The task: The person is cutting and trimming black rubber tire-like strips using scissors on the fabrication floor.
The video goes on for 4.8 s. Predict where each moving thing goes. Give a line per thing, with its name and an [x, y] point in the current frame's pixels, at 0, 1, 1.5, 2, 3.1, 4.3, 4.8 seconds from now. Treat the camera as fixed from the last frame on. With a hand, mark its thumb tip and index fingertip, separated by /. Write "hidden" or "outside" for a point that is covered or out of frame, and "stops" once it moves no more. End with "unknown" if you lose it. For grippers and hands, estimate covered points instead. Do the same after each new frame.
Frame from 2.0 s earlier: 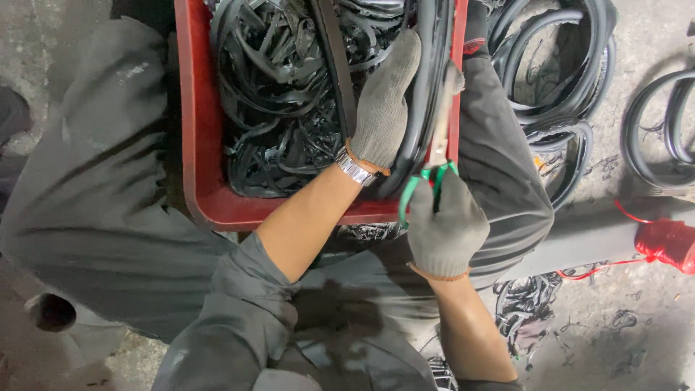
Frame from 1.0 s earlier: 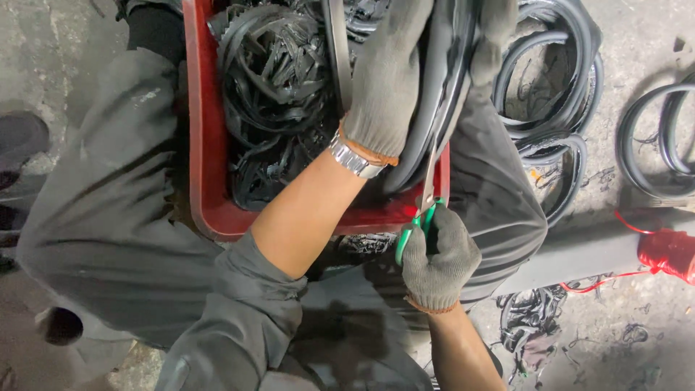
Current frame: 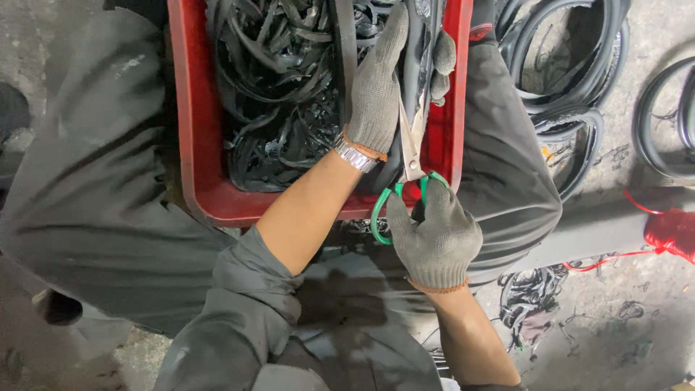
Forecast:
green-handled scissors: [413, 165] [419, 183] [430, 183] [424, 168] [423, 158] [434, 132] [436, 120]
left hand: [398, 20]/[439, 28] [389, 22]/[437, 33] [396, 16]/[434, 17] [399, 15]/[438, 27] [391, 23]/[433, 41] [400, 26]/[434, 47] [400, 40]/[431, 48]
right hand: [396, 194]/[420, 191] [413, 209]/[424, 199] [426, 211]/[440, 198] [411, 198]/[427, 190] [410, 188]/[426, 182] [418, 164]/[438, 165] [422, 155]/[445, 156]

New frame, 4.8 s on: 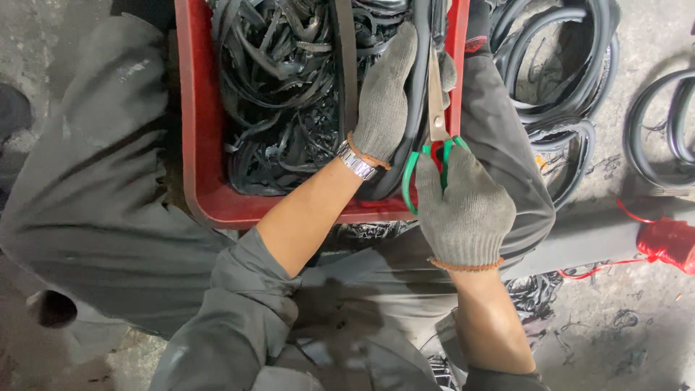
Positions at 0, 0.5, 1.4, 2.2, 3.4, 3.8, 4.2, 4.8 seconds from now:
green-handled scissors: [438, 122] [428, 149] [429, 157] [418, 169] [425, 145] [429, 148] [433, 134] [431, 143]
curved black rubber strip: [420, 81] [423, 70] [408, 81] [418, 70] [409, 72] [414, 72] stops
left hand: [402, 43]/[432, 52] [400, 28]/[439, 40] outside/[445, 22] [401, 4]/[447, 28] [386, 7]/[426, 20] [393, 14]/[431, 21] [397, 17]/[438, 27] [400, 20]/[436, 34]
right hand: [424, 156]/[446, 157] [411, 179]/[429, 175] [420, 186]/[436, 182] [404, 197]/[428, 184] [414, 173]/[427, 170] [417, 181]/[430, 174] [418, 167]/[442, 167] [417, 175]/[435, 173]

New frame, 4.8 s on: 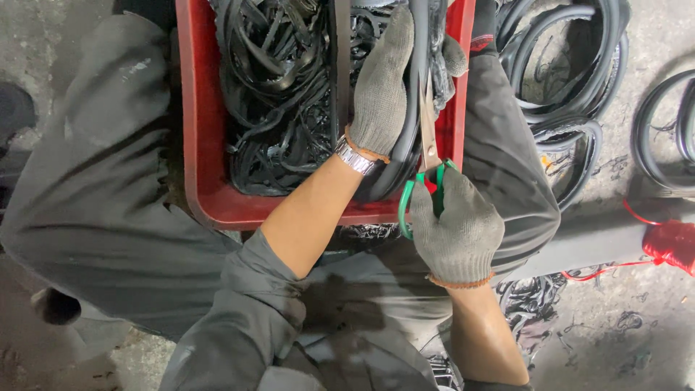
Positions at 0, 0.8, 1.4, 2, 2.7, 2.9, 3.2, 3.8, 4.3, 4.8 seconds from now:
green-handled scissors: [431, 150] [435, 114] [437, 132] [442, 94] outside outside outside [574, 27] [547, 109] [507, 116]
curved black rubber strip: [417, 78] [414, 78] [418, 78] [415, 78] [424, 72] [415, 69] [405, 59] [421, 67] [401, 72] [400, 77]
left hand: [399, 29]/[436, 42] [394, 22]/[433, 54] [398, 27]/[444, 20] [395, 22]/[437, 39] [397, 10]/[440, 10] [398, 9]/[451, 15] [384, 25]/[442, 44] [389, 52]/[435, 44] [377, 45]/[414, 45] [367, 49]/[382, 30]
right hand: [417, 182]/[434, 180] [420, 151]/[448, 136] [420, 167]/[440, 163] [424, 133]/[453, 138] [508, 27]/[473, 49] outside outside [541, 72]/[572, 90] [534, 137]/[553, 133] [499, 151]/[523, 137]

